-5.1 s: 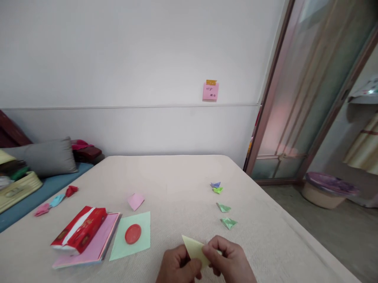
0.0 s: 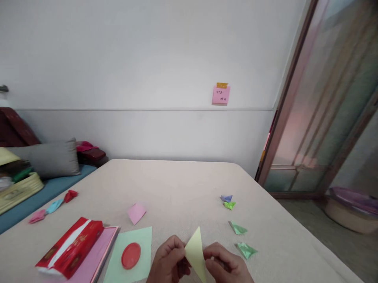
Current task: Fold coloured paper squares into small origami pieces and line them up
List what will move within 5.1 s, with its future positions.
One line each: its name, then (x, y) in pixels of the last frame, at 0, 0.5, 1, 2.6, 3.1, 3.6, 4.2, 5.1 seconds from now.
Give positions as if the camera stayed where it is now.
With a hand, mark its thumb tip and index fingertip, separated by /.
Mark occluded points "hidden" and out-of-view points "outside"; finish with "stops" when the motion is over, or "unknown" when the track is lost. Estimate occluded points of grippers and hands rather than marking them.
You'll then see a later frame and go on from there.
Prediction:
pale yellow origami paper: (196, 253) (201, 255) (207, 261) hidden (206, 259) (203, 254) (206, 251) (203, 267)
left hand: (187, 247)/(182, 256) (194, 252)/(191, 261) (198, 259)/(193, 266) (206, 267)/(200, 262) (202, 259)/(201, 258) (199, 257)/(195, 272) (205, 269)/(200, 272) (192, 247)/(196, 247)

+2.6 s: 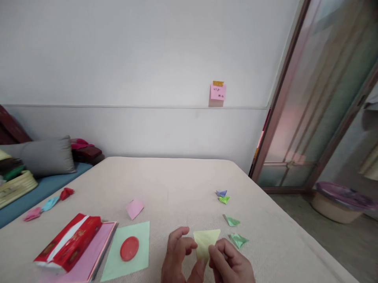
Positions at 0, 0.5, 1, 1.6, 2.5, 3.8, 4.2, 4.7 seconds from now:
pale yellow origami paper: hidden (201, 247) (199, 243) (201, 240) (199, 254) (199, 263) (207, 260) (200, 263)
left hand: (201, 254)/(196, 250) (197, 247)/(197, 247) (195, 246)/(192, 259) (200, 256)/(195, 259) (188, 236)/(193, 237) (198, 253)/(195, 249) (194, 252)/(188, 237) (199, 255)/(200, 272)

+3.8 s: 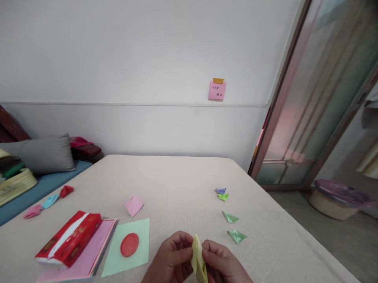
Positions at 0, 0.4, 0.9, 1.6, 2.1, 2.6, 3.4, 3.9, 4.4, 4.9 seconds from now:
pale yellow origami paper: (198, 258) (206, 255) (199, 258) (205, 251) (200, 255) (199, 255) (199, 255) (199, 254) (201, 253) (198, 254)
left hand: (197, 248)/(194, 245) (193, 247)/(187, 233) (198, 250)/(199, 267) (187, 235)/(194, 243) (199, 246)/(202, 258) (199, 247)/(205, 263) (197, 247)/(198, 259) (198, 254)/(189, 257) (199, 252)/(195, 255) (194, 253)/(190, 252)
right hand: (201, 245)/(204, 261) (203, 238)/(206, 248) (199, 244)/(202, 255) (208, 236)/(209, 240) (202, 245)/(198, 244) (204, 248)/(196, 241) (201, 277)/(197, 224) (203, 256)/(203, 222) (206, 252)/(211, 248) (201, 255)/(202, 253)

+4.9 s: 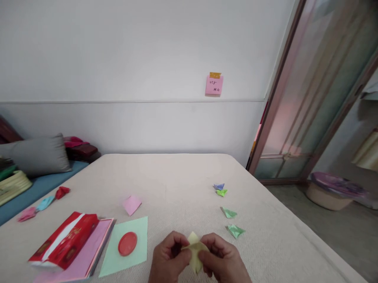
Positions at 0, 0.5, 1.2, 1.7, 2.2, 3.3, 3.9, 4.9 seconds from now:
pale yellow origami paper: (196, 251) (196, 244) (195, 243) (196, 247) (196, 251) (194, 237) (202, 246) (194, 259)
left hand: (191, 250)/(187, 249) (187, 246)/(189, 254) (196, 249)/(187, 242) (189, 242)/(183, 231) (187, 240)/(184, 232) (193, 241)/(194, 237) (188, 233)/(197, 252) (196, 250)/(194, 251)
right hand: (199, 252)/(199, 250) (203, 255)/(202, 256) (197, 252)/(200, 245) (197, 252)/(207, 246) (195, 251)/(201, 262) (198, 243)/(199, 260) (200, 247)/(202, 256) (199, 254)/(194, 253)

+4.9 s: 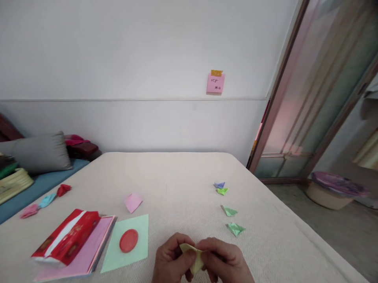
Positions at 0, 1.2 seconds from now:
left hand: (197, 248)/(195, 248) (192, 239)/(196, 250)
right hand: (200, 252)/(195, 251) (205, 262)/(195, 260)

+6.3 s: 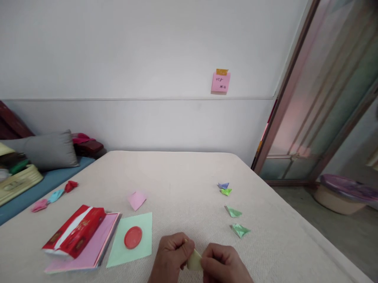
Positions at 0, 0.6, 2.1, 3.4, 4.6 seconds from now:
pale yellow origami paper: (194, 260) (196, 242) (203, 255) (201, 260) (205, 250)
left hand: (196, 238)/(191, 260) (201, 240)/(198, 254) (204, 246)/(200, 253) (202, 247)/(198, 256) (204, 249)/(200, 250)
right hand: (201, 260)/(204, 272) (205, 245)/(211, 261) (206, 247)/(207, 261) (200, 250)/(204, 257) (208, 252)/(210, 247)

